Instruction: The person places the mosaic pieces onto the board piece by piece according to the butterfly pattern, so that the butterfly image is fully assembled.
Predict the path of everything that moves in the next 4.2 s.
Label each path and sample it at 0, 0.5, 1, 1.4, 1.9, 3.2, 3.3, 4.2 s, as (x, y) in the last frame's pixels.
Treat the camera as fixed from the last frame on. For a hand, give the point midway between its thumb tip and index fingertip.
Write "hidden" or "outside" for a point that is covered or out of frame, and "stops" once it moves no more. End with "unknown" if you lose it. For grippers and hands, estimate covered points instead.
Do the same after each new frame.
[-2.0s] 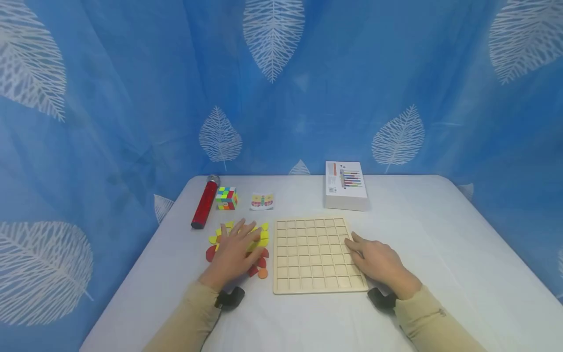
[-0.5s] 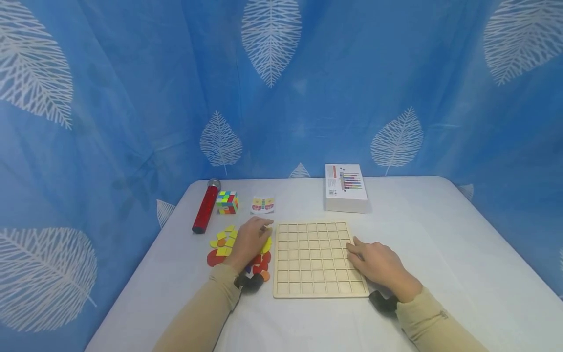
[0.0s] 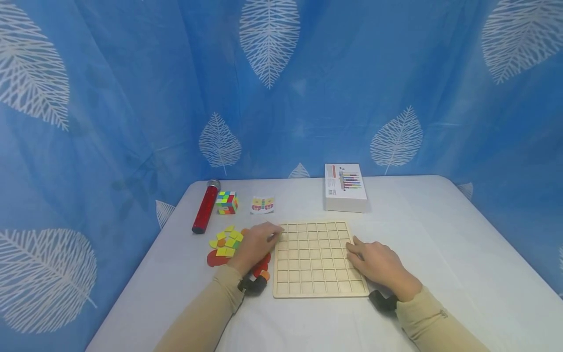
yellow square mosaic piece: (266, 239) (266, 239) (266, 239) (266, 239) (268, 240) (269, 235) (274, 236) (290, 223)
left hand: (284, 235) (283, 239) (281, 235) (262, 236) (268, 242) (270, 237) (274, 236) (290, 225)

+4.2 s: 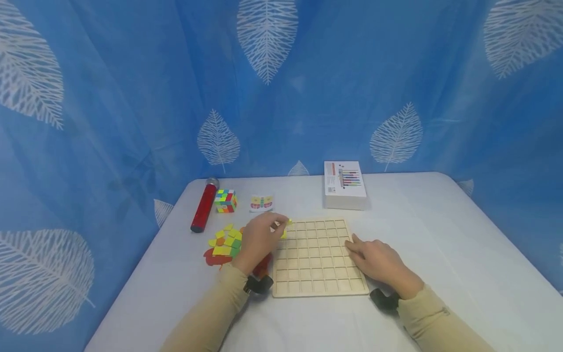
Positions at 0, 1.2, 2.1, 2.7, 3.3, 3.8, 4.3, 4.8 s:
yellow square mosaic piece: (289, 222) (293, 233) stops
yellow triangular mosaic piece: (229, 227) (229, 227) (229, 227) hidden hidden hidden (302, 233) (303, 234)
left hand: (289, 224) (295, 241) (267, 229) (230, 228) (244, 220) (293, 228) (302, 231) (304, 233)

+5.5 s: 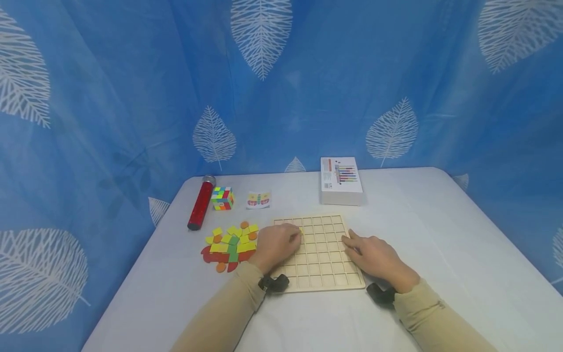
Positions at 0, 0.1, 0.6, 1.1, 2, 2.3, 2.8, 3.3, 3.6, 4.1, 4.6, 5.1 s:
orange round mosaic piece: (245, 225) (245, 225) hidden hidden hidden (297, 221) (306, 234) stops
left hand: (300, 237) (298, 236) (250, 223) (247, 226) (287, 226) (297, 225) (309, 235) (309, 236) (306, 244) (307, 238) (264, 228) (248, 237)

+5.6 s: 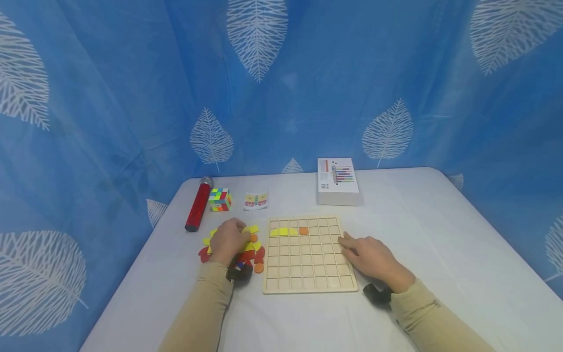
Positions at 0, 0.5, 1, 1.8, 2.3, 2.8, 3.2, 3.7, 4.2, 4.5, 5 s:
yellow triangular mosaic piece: hidden (286, 222) (309, 223) (315, 228) stops
yellow square mosaic piece: (254, 229) (254, 229) (254, 229) (254, 229) (254, 229) (254, 229) (254, 229) (264, 223) (274, 218) (318, 226) (327, 231)
left hand: (248, 234) (287, 225) (310, 223) (318, 231) (318, 237) (311, 223) (307, 226) (255, 230) (275, 219) (316, 225) (329, 237)

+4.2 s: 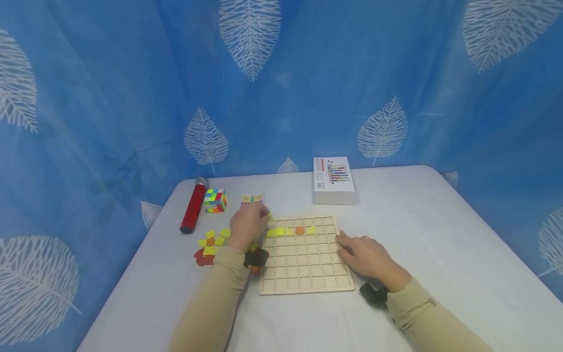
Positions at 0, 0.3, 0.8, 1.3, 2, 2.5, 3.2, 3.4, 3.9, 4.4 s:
yellow square mosaic piece: (269, 218) (314, 225) (323, 231) stops
yellow curved mosaic piece: (253, 246) (253, 246) (253, 246) (253, 246) hidden hidden (267, 214) (282, 215) (319, 223) (330, 229)
left hand: (271, 219) (312, 225) (325, 236) (320, 244) (298, 229) (250, 243) (270, 217) (284, 217) (320, 223) (331, 226)

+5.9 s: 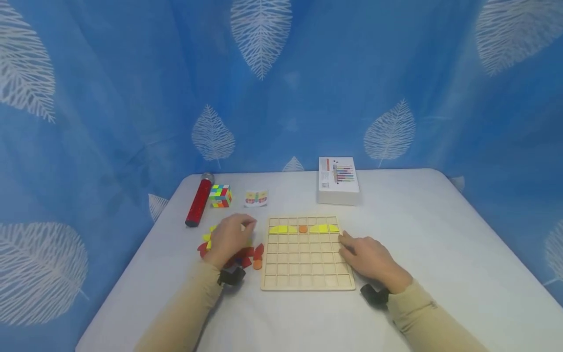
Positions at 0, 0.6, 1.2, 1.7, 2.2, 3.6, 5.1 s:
yellow square mosaic piece: (216, 230) (216, 230) (215, 230) (223, 222) (271, 237) (272, 237) hidden
orange round mosaic piece: (251, 230) (251, 230) (251, 230) (251, 230) hidden (249, 228) (283, 236)
left hand: (256, 225) (211, 226) (212, 229) (227, 226) (274, 241) (253, 231) (287, 247)

